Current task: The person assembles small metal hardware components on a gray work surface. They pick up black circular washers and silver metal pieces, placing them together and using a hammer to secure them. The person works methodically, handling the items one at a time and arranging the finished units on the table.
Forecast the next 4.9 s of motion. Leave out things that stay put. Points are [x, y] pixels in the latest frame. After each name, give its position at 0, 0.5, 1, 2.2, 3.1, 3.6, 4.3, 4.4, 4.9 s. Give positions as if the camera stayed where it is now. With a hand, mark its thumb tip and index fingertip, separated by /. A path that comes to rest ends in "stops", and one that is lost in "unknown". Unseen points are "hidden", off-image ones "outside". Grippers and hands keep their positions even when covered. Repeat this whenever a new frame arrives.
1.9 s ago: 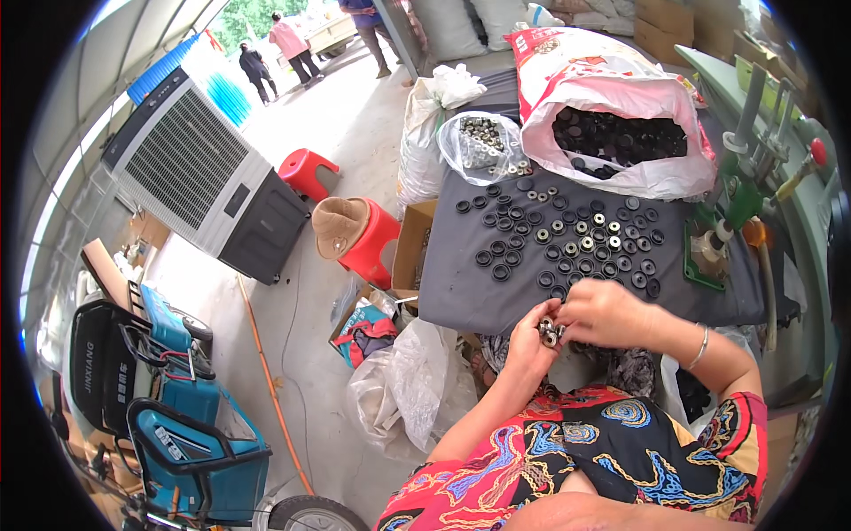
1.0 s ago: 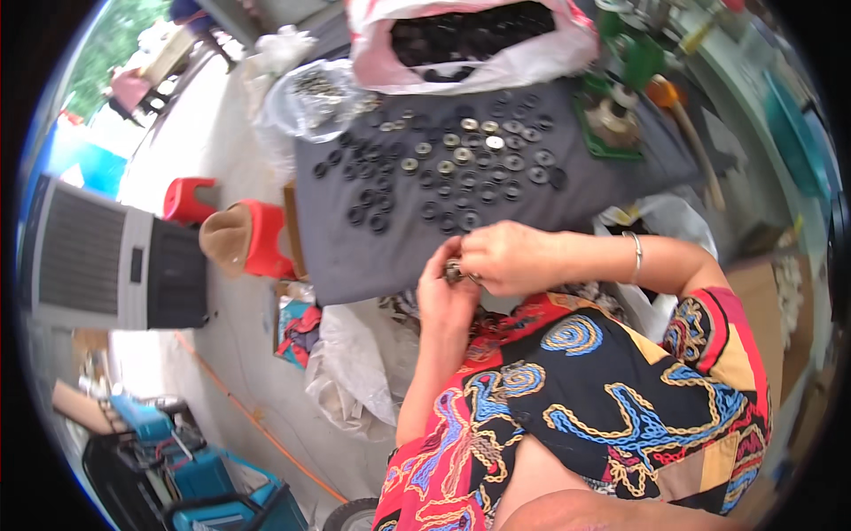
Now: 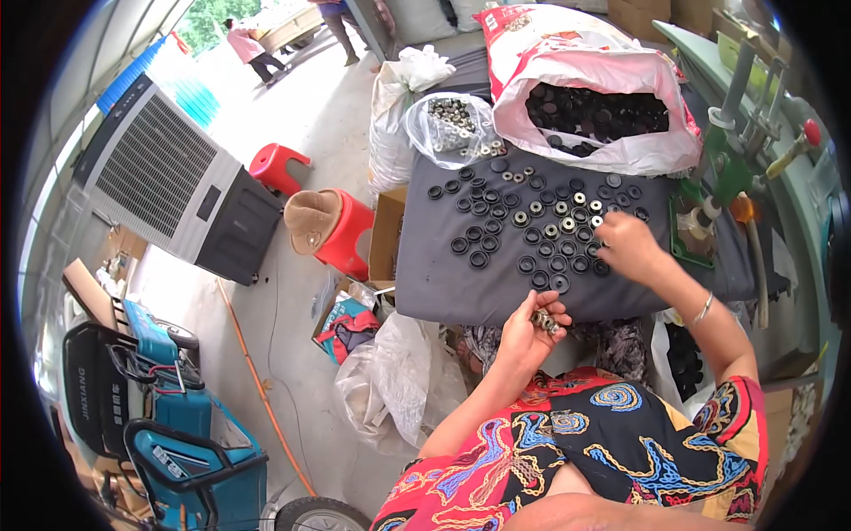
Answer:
left hand: [529, 291]/[553, 294] [536, 294]/[557, 303] [548, 305]/[559, 309] [525, 284]/[554, 283] [520, 291]/[544, 289] [527, 294]/[543, 291] [519, 287]/[542, 285] stops
right hand: [601, 258]/[602, 244] [557, 326]/[558, 317] [591, 279]/[588, 268] [569, 303]/[567, 287] [614, 189]/[612, 180] [612, 195]/[606, 186] [591, 206]/[595, 198] [568, 263]/[571, 253] [547, 317]/[539, 305]

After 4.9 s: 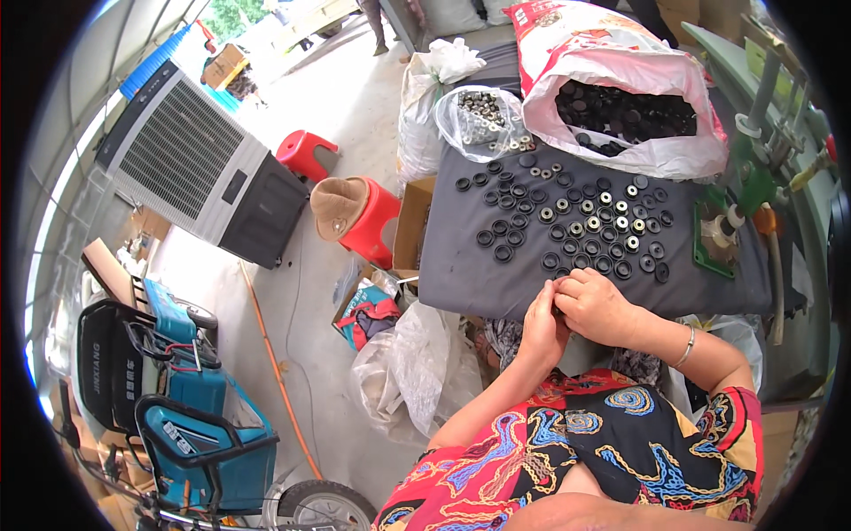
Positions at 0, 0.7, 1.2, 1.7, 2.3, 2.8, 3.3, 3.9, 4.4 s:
left hand: [546, 282]/[567, 278] [556, 288]/[571, 295] [552, 290]/[566, 293] [552, 290]/[562, 290] [538, 278]/[565, 278] [546, 279]/[568, 273] [512, 253]/[520, 258] [517, 258]/[523, 261] [525, 262]/[528, 266]
right hand: [566, 314]/[560, 301] [573, 304]/[569, 291] [623, 246]/[622, 234] [645, 214]/[639, 204] [587, 303]/[589, 295] [579, 320]/[579, 308] [662, 223]/[659, 212] [656, 226]/[655, 218] [553, 175]/[551, 172]

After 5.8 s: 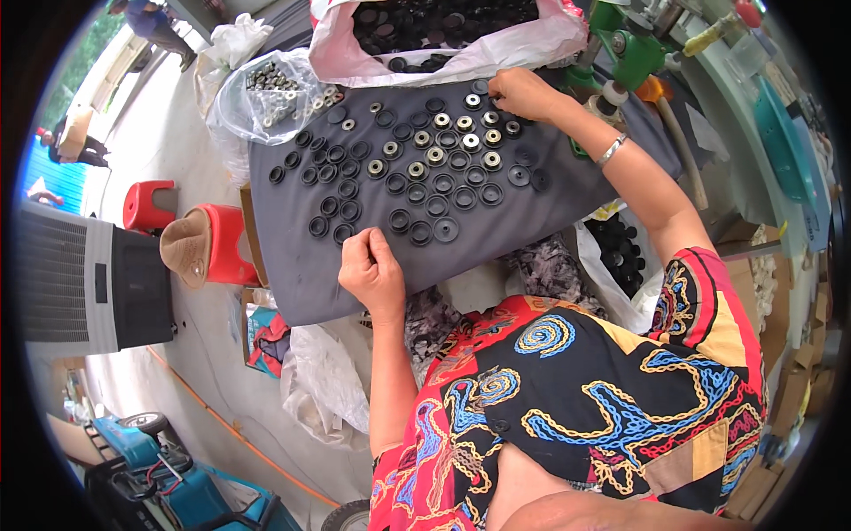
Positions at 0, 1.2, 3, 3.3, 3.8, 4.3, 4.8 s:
small silver metal bearing: [348, 125] [348, 125] [363, 95] [513, 130] [518, 150] [492, 158] [492, 158]
right hand: [502, 101]/[495, 96] [470, 82]/[467, 75] [374, 101]/[367, 95] [526, 143]/[513, 132] [526, 153]/[521, 146] [423, 118]/[415, 111] [346, 95]/[346, 95]

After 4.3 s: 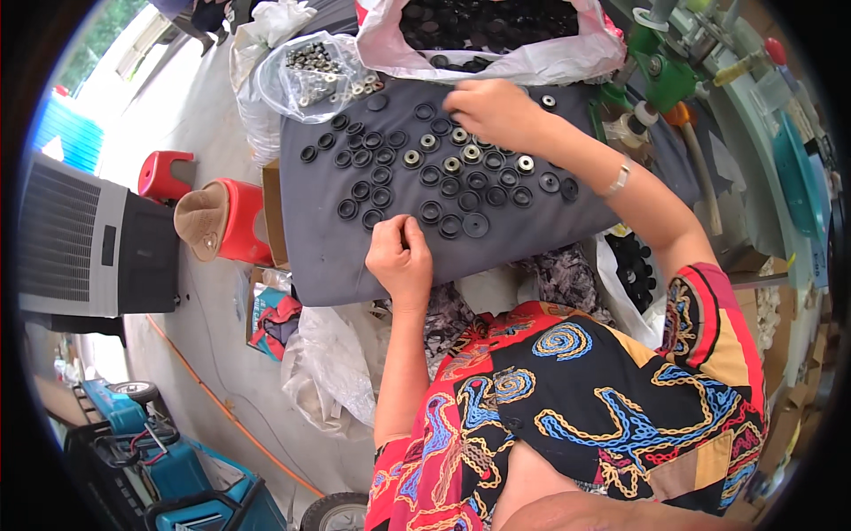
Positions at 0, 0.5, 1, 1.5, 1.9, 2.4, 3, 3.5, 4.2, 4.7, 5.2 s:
left hand: [408, 218]/[409, 220] [416, 218]/[416, 219] [434, 216]/[429, 218] [421, 222]/[420, 232] [412, 217]/[412, 217] [407, 213]/[408, 215] [403, 218]/[403, 221] [407, 227]/[406, 230] [414, 226]/[411, 225] [412, 221]/[411, 222] [411, 217]/[408, 218]
right hand: [462, 116]/[456, 107] [386, 82]/[385, 83] [403, 65]/[403, 65] [389, 81]/[391, 73] [591, 163]/[584, 146] [559, 180]/[554, 163] [547, 176]/[551, 160] [327, 115]/[320, 113] [336, 108]/[334, 104] [316, 105]/[315, 98] [336, 112]/[330, 103]

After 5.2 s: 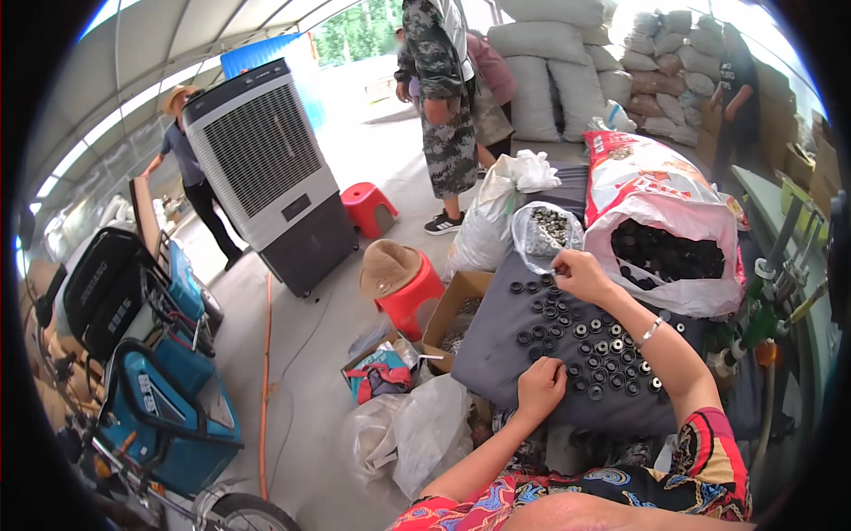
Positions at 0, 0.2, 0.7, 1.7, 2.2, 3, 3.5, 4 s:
small silver metal bearing: [558, 271] [571, 280] [609, 303] [675, 388] [664, 391] [664, 390] [668, 386] hidden
right hand: [559, 276]/[558, 268] [573, 286]/[572, 275] [611, 310]/[611, 298] [674, 395]/[673, 385] [664, 397]/[663, 388] [663, 397]/[663, 390] [667, 391]/[668, 383] [662, 397]/[657, 379]

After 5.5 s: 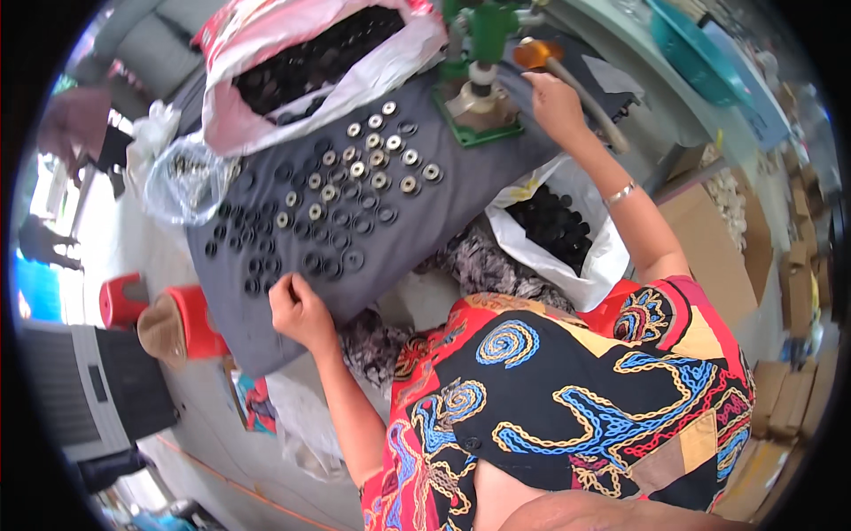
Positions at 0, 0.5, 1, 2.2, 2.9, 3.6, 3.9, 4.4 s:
orange-headed mallet with wooden handle: [565, 77] [573, 82] [533, 121] [346, 182] [321, 201] [294, 196] [284, 226] [289, 189]
right hand: [533, 87]/[524, 77] [557, 81]/[567, 90] [537, 155]/[528, 121] [390, 180]/[344, 157] [372, 191]/[322, 169] [342, 185]/[292, 171] [334, 209]/[284, 197] [341, 181]/[296, 159]

